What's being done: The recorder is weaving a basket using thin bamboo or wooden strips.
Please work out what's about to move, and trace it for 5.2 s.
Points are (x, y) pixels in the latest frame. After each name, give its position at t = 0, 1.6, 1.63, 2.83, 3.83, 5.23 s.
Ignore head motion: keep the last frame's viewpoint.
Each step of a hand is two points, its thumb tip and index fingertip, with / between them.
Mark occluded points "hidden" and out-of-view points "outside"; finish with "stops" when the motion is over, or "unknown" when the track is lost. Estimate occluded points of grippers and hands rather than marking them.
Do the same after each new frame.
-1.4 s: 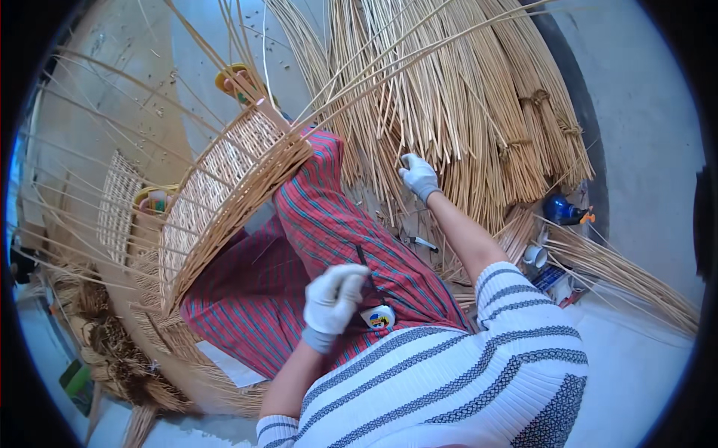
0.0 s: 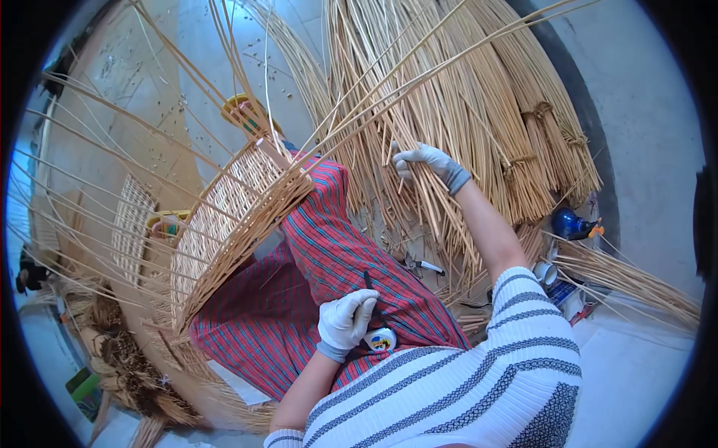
woven wicker panel with long stakes: (238, 227) (238, 227) (238, 227) (238, 227) (219, 229) (225, 223)
bunch of wicker strips: (406, 140) (369, 285) stops
thin wicker strip: hidden (268, 367) (263, 373) (235, 246) (77, 298) (95, 220)
thin wicker strip: hidden (293, 321) (289, 325) (247, 302) (286, 256) (286, 256)
left hand: (372, 299)/(373, 293) (258, 397)/(252, 379) (256, 399)/(250, 381) (226, 349)/(222, 344) (199, 260)/(212, 258) (220, 234)/(231, 232)
right hand: (403, 152)/(393, 147) (293, 381)/(277, 375) (294, 374)/(278, 368) (237, 221)/(236, 216) (132, 252)/(98, 248) (166, 197)/(150, 191)

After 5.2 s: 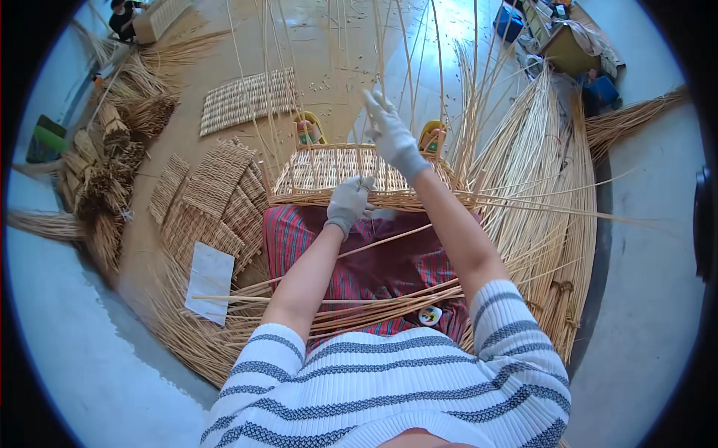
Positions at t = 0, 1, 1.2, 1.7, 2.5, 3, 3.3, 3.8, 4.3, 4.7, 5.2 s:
woven wicker panel with long stakes: (365, 177) (374, 179) (370, 178) (378, 182) (387, 182) (374, 182) (374, 181) (375, 181) (362, 182) (358, 178) (357, 173)
thin wicker strip: (378, 78) (441, 102) (479, 136) (542, 209) (545, 174) (545, 204) (545, 204) (545, 204) hidden hidden hidden
thin wicker strip: (381, 241) (381, 241) (381, 241) (381, 241) (381, 241) (381, 241) (381, 241) (381, 241) (382, 227) (431, 193) (434, 185)
left hand: (372, 180)/(371, 186) (413, 185)/(407, 196) (414, 183)/(407, 194) (417, 168)/(409, 158) (458, 194)/(459, 169) (457, 202)/(460, 177) (418, 160)/(420, 167) (410, 238)/(419, 205) (306, 235)/(308, 231) (276, 194)/(273, 179) (278, 195)/(276, 183)
right hand: (386, 126)/(383, 110) (441, 142)/(440, 127) (466, 157)/(467, 147) (501, 193)/(504, 192) (515, 179)/(514, 176) (453, 198)/(453, 181) (451, 194)/(461, 189) (465, 176)/(471, 177) (392, 228)/(382, 223) (401, 189)/(400, 186) (397, 185)/(397, 183)

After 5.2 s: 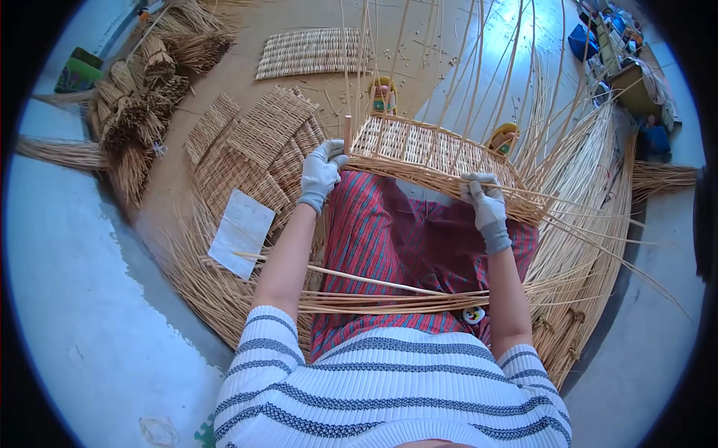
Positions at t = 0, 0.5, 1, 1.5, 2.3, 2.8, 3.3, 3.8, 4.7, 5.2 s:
woven wicker panel with long stakes: (440, 158) (440, 157) (434, 154) (435, 158) (448, 161) (450, 163) (453, 164) (444, 162) (465, 171) (452, 167)
thin wicker strip: (501, 188) (506, 189) (506, 169) (469, 119) (500, 93) (523, 200) (538, 115) (510, 84) (571, 220) (554, 110)
left hand: (344, 158)/(343, 145) (372, 135)/(368, 128) (391, 157)/(386, 162) (392, 149)/(387, 158) (434, 161)/(425, 168) (447, 153)/(421, 145) (473, 171)/(460, 180) (476, 172)/(461, 178) (480, 154)/(471, 144) (499, 179)/(488, 186)
right hand: (472, 180)/(471, 177) (477, 185)/(476, 182) (476, 163)/(475, 157) (457, 139)/(465, 125) (475, 129)/(480, 119) (493, 177)/(492, 172) (507, 150)/(519, 130) (486, 110)/(500, 87) (538, 197)/(539, 197) (538, 147)/(553, 129)

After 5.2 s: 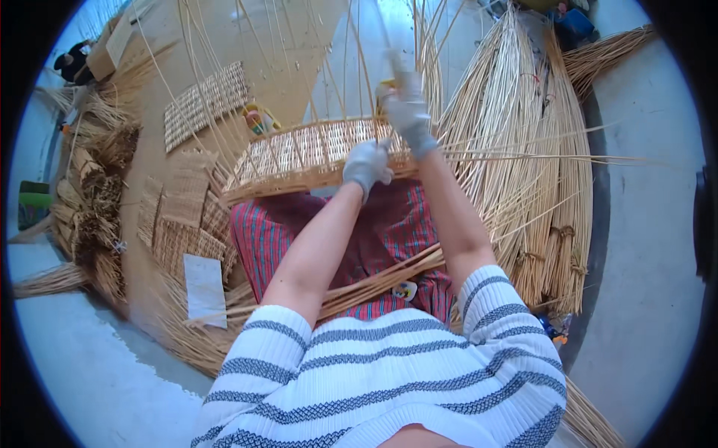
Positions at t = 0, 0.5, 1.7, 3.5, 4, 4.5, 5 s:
woven wicker panel with long stakes: (325, 156) (332, 155) (327, 161) (316, 157) (309, 158) (326, 155) (325, 152)
thin wicker strip: hidden hidden (369, 204) (316, 279) (349, 144) (203, 94) (361, 150)
left hand: (386, 141)/(382, 152) (391, 136)/(386, 152) (247, 243)/(248, 242) (216, 161)/(232, 181) (219, 170)/(237, 177) (253, 183)/(250, 180) (259, 169)/(243, 174)
right hand: (398, 90)/(404, 63) (399, 85)/(402, 69) (363, 224)/(365, 213) (250, 238)/(240, 235) (298, 171)/(305, 168) (226, 132)/(213, 114) (316, 154)/(313, 152)

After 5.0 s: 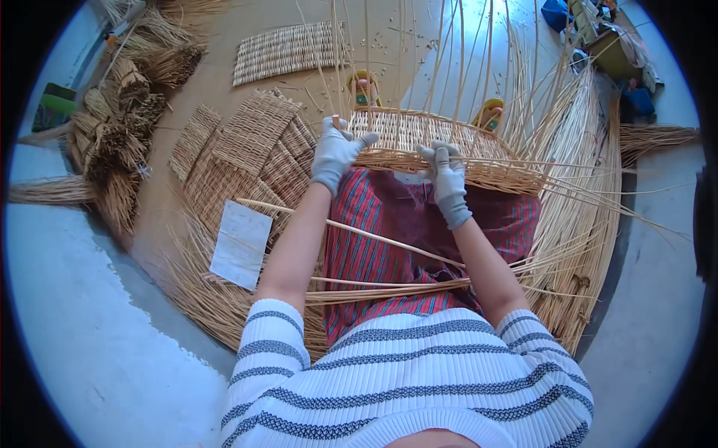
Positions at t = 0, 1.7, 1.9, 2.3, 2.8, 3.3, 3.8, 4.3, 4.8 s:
woven wicker panel with long stakes: (440, 146) (437, 147) (435, 149) (442, 150) (437, 150) (437, 149) (437, 154) (446, 151) (439, 130)
thin wicker strip: (482, 159) (502, 49) (541, 181) (556, 186) (561, 106) (570, 140) hidden hidden hidden
left hand: (371, 137)/(347, 135) (446, 148)/(436, 158) (453, 149)/(435, 148) (451, 125)/(434, 116) (485, 157)/(475, 156) (497, 190)/(516, 167) (500, 146)/(506, 122) (481, 189)/(501, 153) (491, 162)/(499, 128)
right hand: (440, 145)/(433, 141) (490, 111)/(499, 86) (516, 154)/(513, 147) (520, 166)/(521, 167) (534, 140)/(545, 129) (545, 159)/(553, 148) (505, 154)/(503, 163) (500, 192)/(524, 155) (504, 164)/(510, 126)

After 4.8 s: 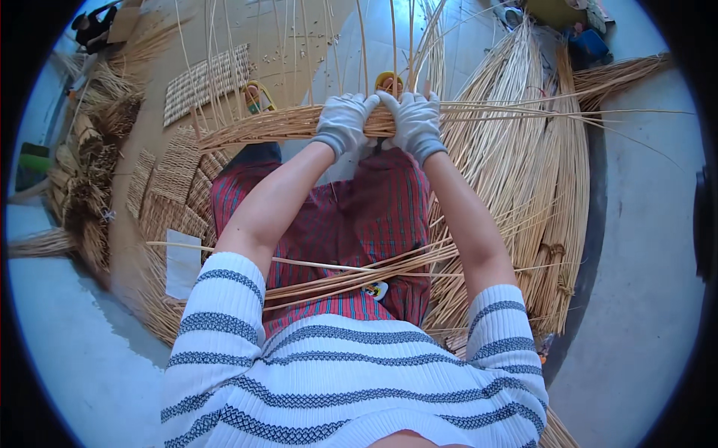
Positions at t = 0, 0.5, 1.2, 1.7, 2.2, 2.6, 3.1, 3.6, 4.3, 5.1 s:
woven wicker panel with long stakes: (317, 123) (312, 124) (317, 132) (312, 142) (312, 142) (306, 143) (317, 143) (317, 146) (315, 142) (322, 116)
left hand: (370, 140)/(372, 101) (369, 165)/(378, 129) (294, 151)/(286, 119) (297, 170)/(290, 138) (294, 155)/(286, 139) (268, 170)/(259, 130) (268, 168)/(267, 143) (241, 153)/(233, 133) (335, 170)/(327, 136) (215, 121)/(222, 121)
right hand: (391, 138)/(386, 95) (397, 146)/(395, 103) (294, 154)/(298, 110) (292, 164)/(296, 133) (278, 119)/(273, 119) (265, 113)/(261, 100) (249, 121)/(247, 121) (417, 110)/(417, 97) (318, 105)/(315, 112) (436, 83)/(448, 83)

